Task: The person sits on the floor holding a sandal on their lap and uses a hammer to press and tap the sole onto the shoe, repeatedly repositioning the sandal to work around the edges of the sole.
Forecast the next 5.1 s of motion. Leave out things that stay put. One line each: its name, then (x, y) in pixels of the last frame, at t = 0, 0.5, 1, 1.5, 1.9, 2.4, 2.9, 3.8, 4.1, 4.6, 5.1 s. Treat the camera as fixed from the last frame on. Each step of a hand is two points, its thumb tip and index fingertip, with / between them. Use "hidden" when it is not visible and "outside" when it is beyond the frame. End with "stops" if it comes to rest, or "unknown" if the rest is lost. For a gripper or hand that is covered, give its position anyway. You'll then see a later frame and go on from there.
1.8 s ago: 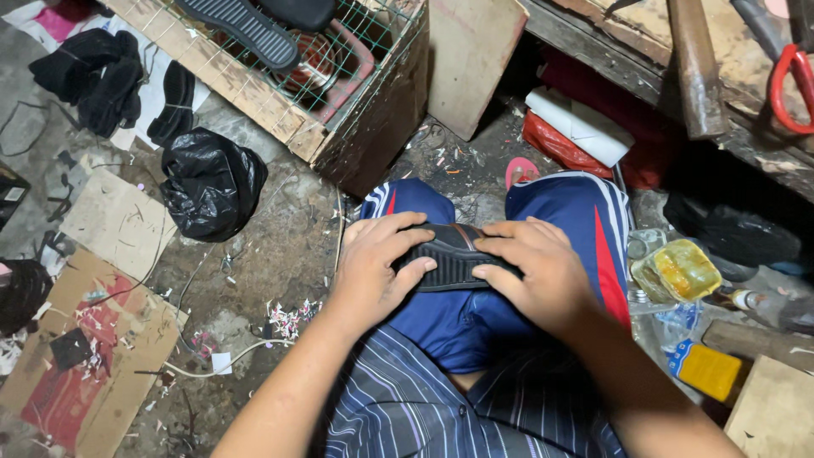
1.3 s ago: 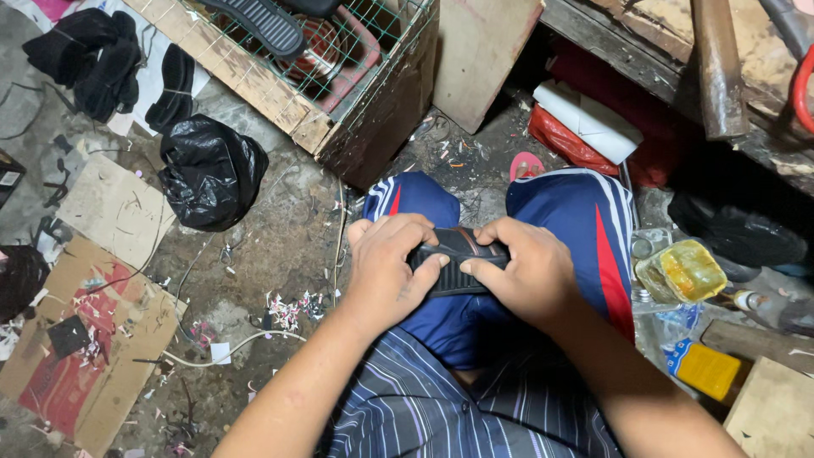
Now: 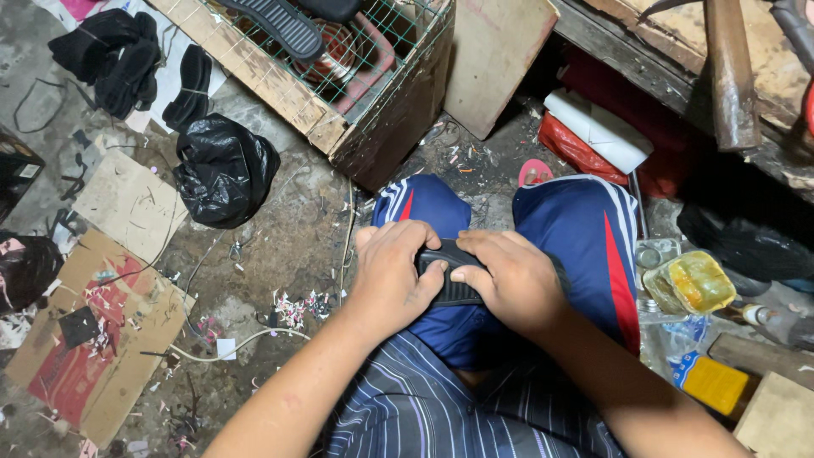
black sandal with brown-edged strap: (452, 270) (453, 268) (443, 263) (487, 255) (502, 253) (512, 284) (473, 270) (465, 266) (467, 270) (478, 256) (501, 257)
left hand: (440, 268)/(432, 249) (415, 271)/(408, 231) (436, 277)/(420, 241) (486, 285)/(470, 224) (522, 288)/(525, 221) (527, 310)/(532, 237) (463, 288)/(463, 243) (439, 270)/(441, 241) (447, 282)/(450, 252) (481, 299)/(444, 202) (486, 305)/(500, 230)
right hand: (455, 276)/(463, 242) (461, 273)/(466, 241) (459, 276)/(473, 258) (516, 273)/(519, 235) (521, 268)/(533, 246) (524, 296)/(540, 271) (489, 293)/(496, 254) (469, 286)/(484, 246) (474, 283)/(484, 256) (501, 270)/(505, 223) (530, 281)/(547, 238)

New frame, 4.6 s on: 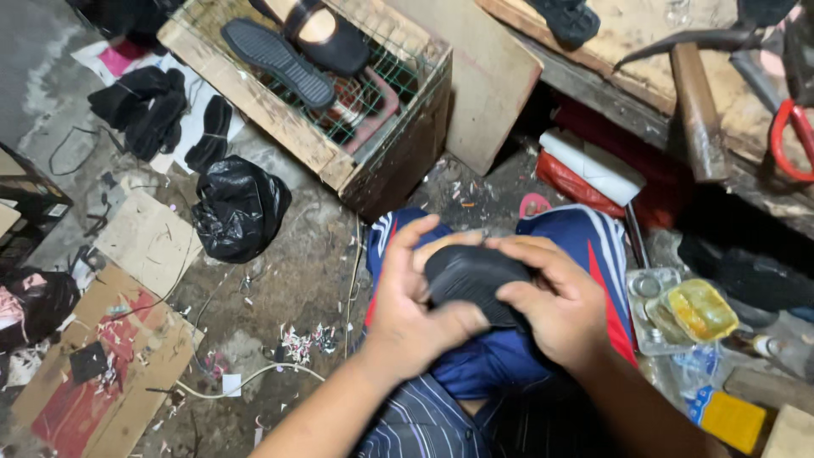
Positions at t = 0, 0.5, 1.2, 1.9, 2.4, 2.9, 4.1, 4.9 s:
black sandal with brown-edged strap: (477, 280) (498, 280) (513, 284) (521, 282) (521, 285) (483, 283) (468, 283) (458, 278)
left hand: (480, 320)/(443, 229) (486, 327)/(497, 255) (510, 324)/(526, 260) (523, 317)/(536, 266) (525, 315)/(533, 260) (438, 329)/(424, 266) (433, 313)/(423, 266) (443, 297)/(433, 262)
right hand: (501, 295)/(502, 250) (527, 303)/(540, 262) (568, 298)/(570, 265) (568, 293)/(584, 261) (533, 301)/(541, 270) (533, 289)/(544, 251) (495, 293)/(502, 261) (460, 289)/(466, 271)

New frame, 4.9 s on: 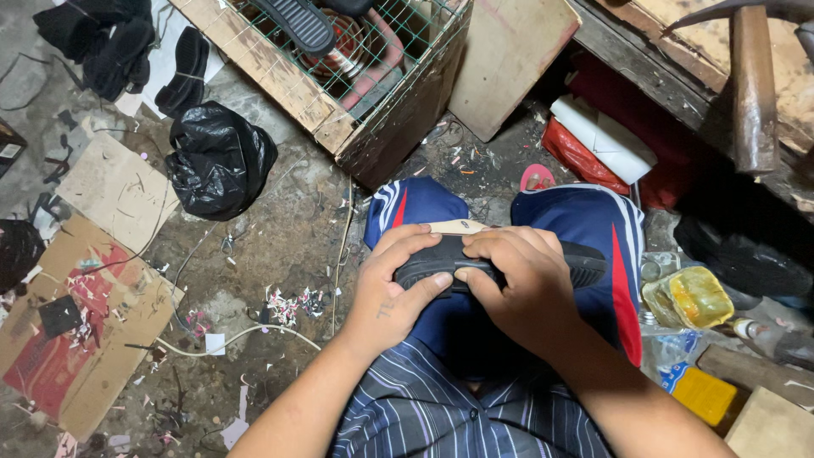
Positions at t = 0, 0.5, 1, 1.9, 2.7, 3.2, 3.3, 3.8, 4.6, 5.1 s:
black sandal with brown-edged strap: (464, 261) (503, 251) (517, 227) (506, 227) (512, 230) (522, 231) (524, 229) (460, 278) stops
wooden-handled hammer: (753, 76) (753, 76) (758, 99) (591, 266) (636, 249) (666, 275) (681, 280) (566, 268) (536, 260) (546, 253)
left hand: (447, 280)/(437, 242) (445, 261)/(436, 225) (459, 200)/(455, 202) (462, 206)/(457, 206) (441, 200)/(457, 193) (452, 265)/(448, 188) (467, 260)/(471, 181) (419, 230)/(452, 201) (443, 232)/(455, 209) (437, 233)/(450, 208)
right hand: (465, 272)/(474, 253) (581, 178)/(621, 129) (699, 174)/(724, 157) (594, 321)/(594, 301) (623, 325)/(625, 316) (601, 315)/(594, 301) (640, 298)/(628, 285) (535, 277)/(541, 288) (491, 288)/(512, 293) (515, 254)/(517, 258)

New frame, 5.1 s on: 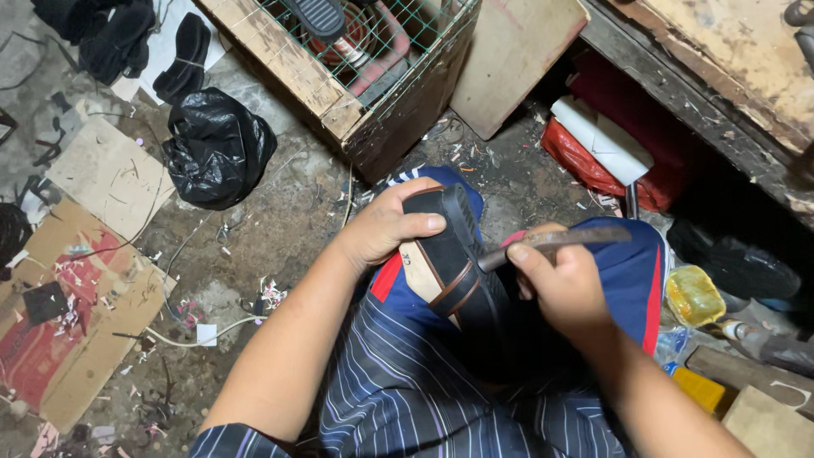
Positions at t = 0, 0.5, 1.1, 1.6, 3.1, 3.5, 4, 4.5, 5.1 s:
black sandal with brown-edged strap: (458, 274) (459, 268) (472, 264) (476, 273) (461, 254) (438, 186) (436, 173) (444, 182) (438, 178)
wooden-handled hammer: (549, 244) (555, 229) (579, 223) (575, 204) (555, 284) (547, 266) (540, 240) (540, 217) (558, 202)
left hand: (441, 223)/(454, 199) (455, 226)/(459, 202) (483, 246)/(470, 213) (490, 259)/(463, 217) (433, 249)/(451, 254) (451, 230)/(405, 188) (449, 224)/(398, 174) (455, 232)/(405, 178) (452, 220)/(398, 174)
right hand: (517, 247)/(519, 251) (509, 248)/(520, 244) (531, 236)/(545, 232) (527, 226)/(544, 231) (502, 303)/(515, 294) (503, 270)/(513, 271) (495, 240)/(509, 239) (510, 218)/(513, 237) (512, 212)/(510, 220)

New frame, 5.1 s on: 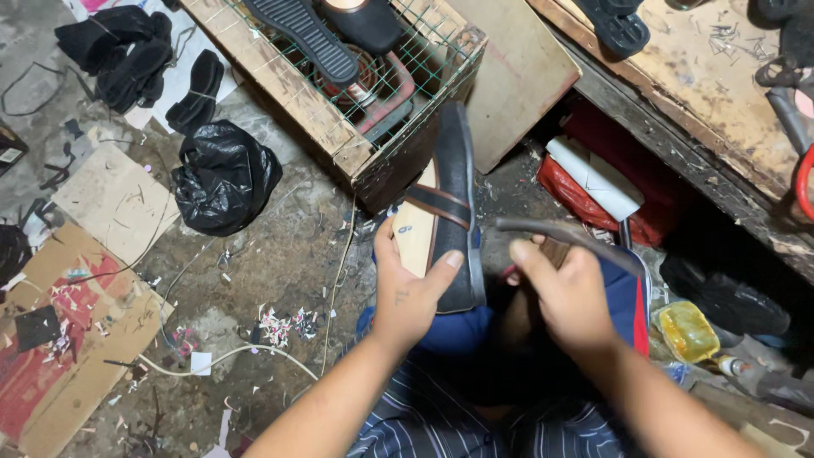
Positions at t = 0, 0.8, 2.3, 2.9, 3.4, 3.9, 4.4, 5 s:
black sandal with brown-edged strap: (443, 214) (466, 313) (474, 315) (473, 305) (474, 278) (513, 302) (482, 309) (441, 317)
wooden-handled hammer: (557, 239) (587, 335) (559, 278) (536, 224) (544, 215) (630, 331) (598, 350) (540, 371)
left hand: (456, 255)/(404, 209) (434, 208)/(447, 208) (457, 223)/(455, 223) (441, 211)/(465, 225) (517, 307)/(453, 216) (528, 336)/(531, 235) (504, 342)/(490, 245) (467, 352)/(457, 261)
right hand: (513, 248)/(511, 255) (553, 354)/(553, 350) (515, 294)/(525, 290) (503, 225)/(503, 245) (510, 229)/(513, 238) (588, 336)/(594, 321) (553, 350)/(550, 359) (467, 359)/(489, 347)

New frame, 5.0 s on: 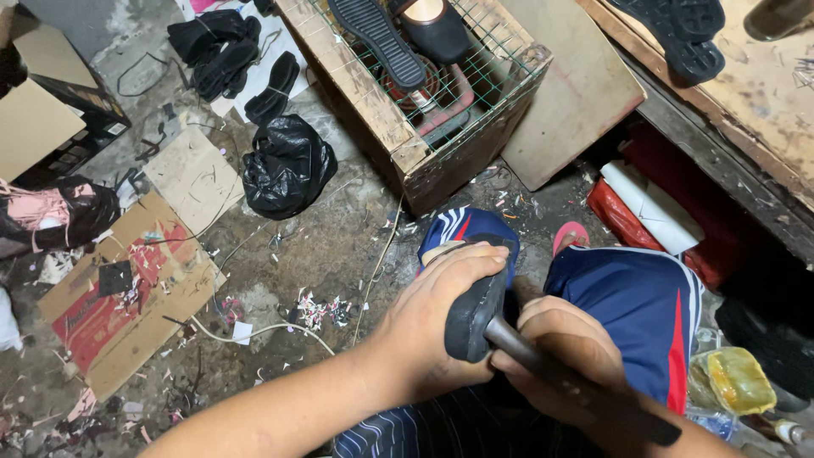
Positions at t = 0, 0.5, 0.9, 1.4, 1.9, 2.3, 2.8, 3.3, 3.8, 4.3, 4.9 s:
black sandal with brown-edged strap: (473, 312) (480, 307) (479, 276) (478, 227) (482, 240) (514, 228) (545, 281) (543, 284) (536, 283) (538, 284) (545, 295)
wooden-handled hammer: (566, 379) (552, 413) (527, 391) (565, 384) (586, 329) (639, 336) (745, 344) (685, 314) (619, 242) (614, 244) (580, 223)
left hand: (494, 351)/(496, 260) (501, 404)/(491, 246) (445, 266)/(486, 279) (489, 266)/(490, 257) (483, 279)/(491, 258) (554, 336)/(565, 260) (504, 217)/(497, 214) (507, 218)/(491, 203) (507, 221)/(490, 207) (512, 220)/(486, 211) (513, 230)/(493, 222)
right hand: (493, 357)/(517, 348) (495, 398)/(527, 389) (467, 379)/(488, 372) (502, 356)/(532, 368) (518, 319)/(534, 327) (566, 368)/(604, 308) (684, 342)/(685, 338) (616, 327)/(640, 325) (562, 273)/(579, 269) (560, 265)/(578, 258) (520, 262)/(544, 241)

